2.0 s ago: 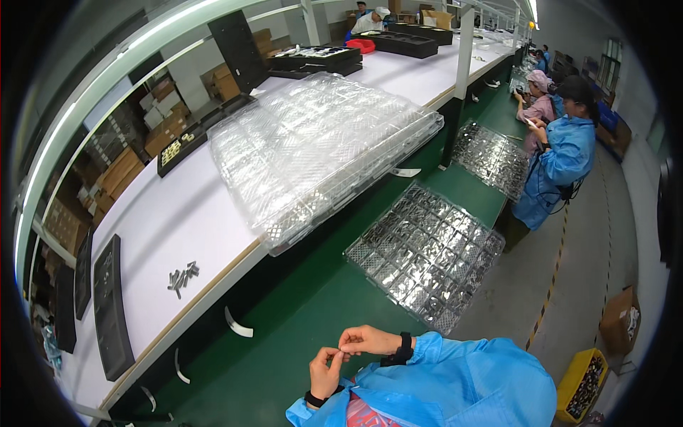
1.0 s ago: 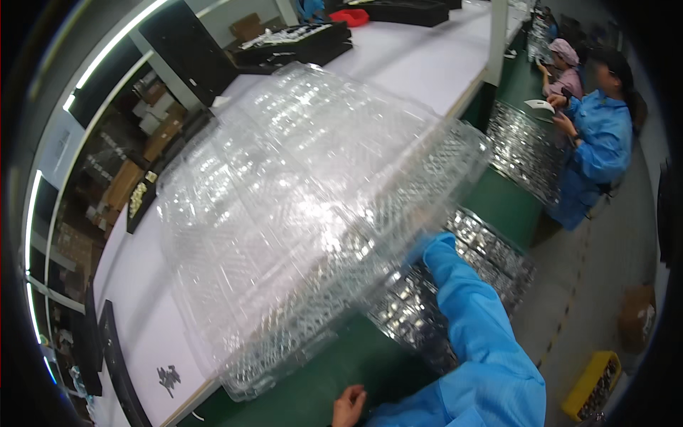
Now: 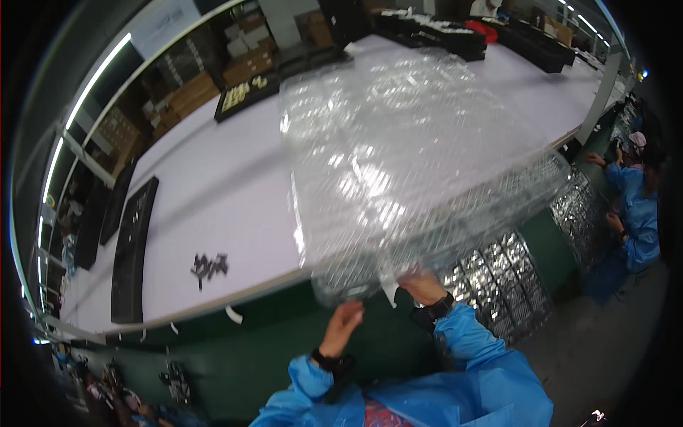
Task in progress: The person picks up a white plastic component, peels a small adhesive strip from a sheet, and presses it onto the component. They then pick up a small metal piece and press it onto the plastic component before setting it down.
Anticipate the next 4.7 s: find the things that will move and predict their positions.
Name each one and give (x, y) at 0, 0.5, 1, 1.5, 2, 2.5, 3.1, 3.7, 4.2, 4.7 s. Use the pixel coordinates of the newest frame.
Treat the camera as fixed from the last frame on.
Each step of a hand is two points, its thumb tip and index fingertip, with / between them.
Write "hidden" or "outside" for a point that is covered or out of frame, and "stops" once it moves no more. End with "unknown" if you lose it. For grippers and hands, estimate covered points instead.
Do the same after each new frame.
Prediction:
white curved plastic component: (391, 292) (320, 384) (306, 372) (303, 294) (309, 290) (315, 285) (220, 321) stops
left hand: (359, 314)/(357, 302) (351, 365)/(349, 343) (342, 347)/(335, 329) (308, 296)/(300, 285) (316, 266)/(309, 258) (303, 284)/(295, 275) (348, 376)/(350, 373) (353, 384)/(355, 384) stops
right hand: (402, 272)/(396, 271) (370, 355)/(366, 354) (383, 348)/(381, 347) (366, 341)/(365, 339) (366, 332)/(365, 332) (366, 336)/(365, 336) (348, 385)/(356, 379) (358, 394)/(365, 389) stops

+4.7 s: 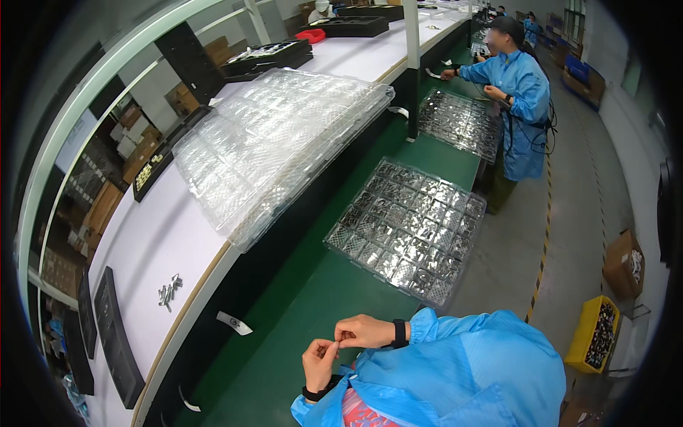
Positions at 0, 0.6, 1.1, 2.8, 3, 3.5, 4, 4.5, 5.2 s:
left hand: (336, 343)/(334, 346) (334, 346)/(334, 352) (339, 342)/(340, 345) (330, 342)/(326, 349) (329, 344)/(326, 350) (340, 347)/(341, 352) (413, 337)/(411, 342) (523, 257)/(518, 257) (500, 174)/(498, 177)
right hand: (340, 346)/(341, 340) (341, 350)/(342, 344) (342, 346)/(337, 341) (418, 275)/(421, 271) (419, 274)/(422, 270) (427, 285)/(428, 280) (502, 205)/(502, 203) (506, 154)/(505, 151) (478, 108)/(475, 107)

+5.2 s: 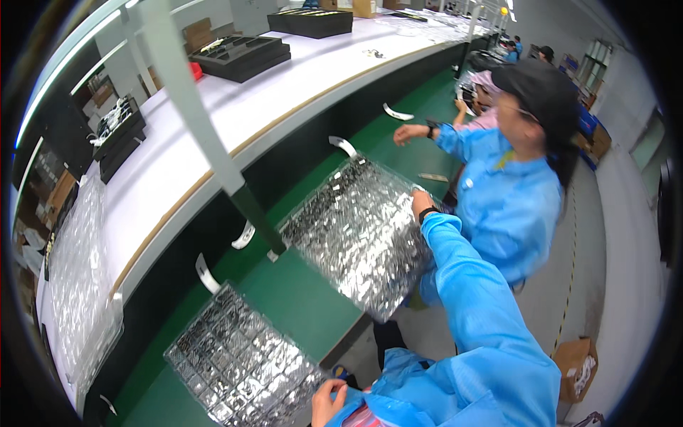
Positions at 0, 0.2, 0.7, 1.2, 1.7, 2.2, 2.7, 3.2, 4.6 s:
metal tweezers: (432, 177) (446, 181) (424, 174) (336, 235) outside outside outside outside outside
small dark metal piece: hidden hidden hidden hidden hidden hidden hidden (81, 391) outside
left hand: (346, 386)/(345, 385) (359, 362)/(357, 362) (368, 357)/(363, 359) outside unknown
right hand: (421, 199)/(419, 195) (440, 184)/(441, 184) (428, 176)/(428, 175) (345, 239)/(340, 235) outside outside outside outside/(136, 425) outside

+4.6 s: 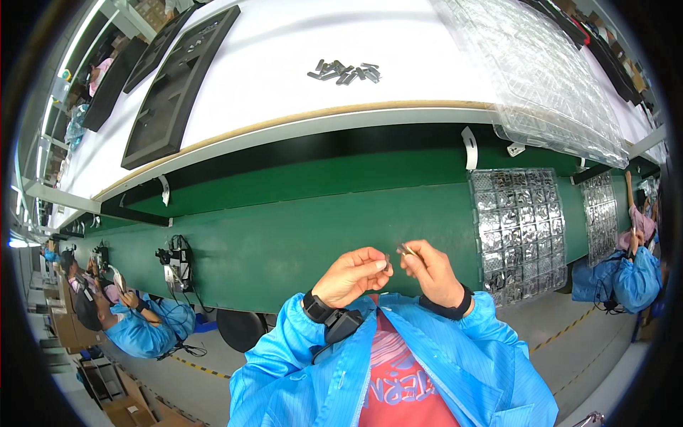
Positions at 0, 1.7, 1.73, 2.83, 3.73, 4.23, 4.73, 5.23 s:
metal tweezers: (408, 252) (403, 265) (403, 265) (453, 281) (453, 280) (448, 277) (424, 254) (428, 219)
small dark metal piece: (386, 263) (389, 269) (389, 269) (395, 270) (394, 270) (392, 267) (347, 250) (358, 236)
left hand: (381, 262)/(386, 261) (384, 266)/(391, 270) (384, 267)/(391, 270) (387, 270)/(394, 273) (387, 270)/(394, 274) (384, 267)/(390, 271) (347, 248)/(342, 253) (335, 238)/(333, 236)
right hand: (407, 255)/(403, 250) (397, 270)/(400, 256) (395, 271)/(400, 255) (389, 279)/(401, 263) (386, 282)/(401, 263) (390, 275)/(399, 261) (422, 256)/(424, 253) (427, 222)/(431, 221)

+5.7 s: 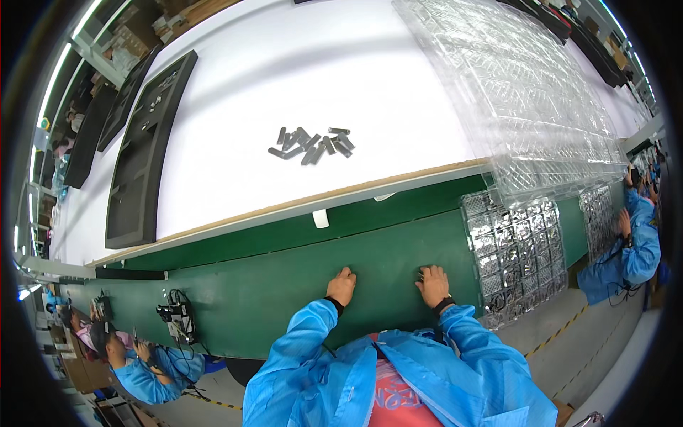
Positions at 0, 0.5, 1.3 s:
white curved plastic component: (384, 196) (389, 202) (398, 212)
left hand: (352, 284)/(352, 281) (382, 262)/(377, 247) (373, 248)/(380, 238)
right hand: (420, 281)/(423, 268) (387, 266)/(387, 262) (419, 239)/(419, 236)

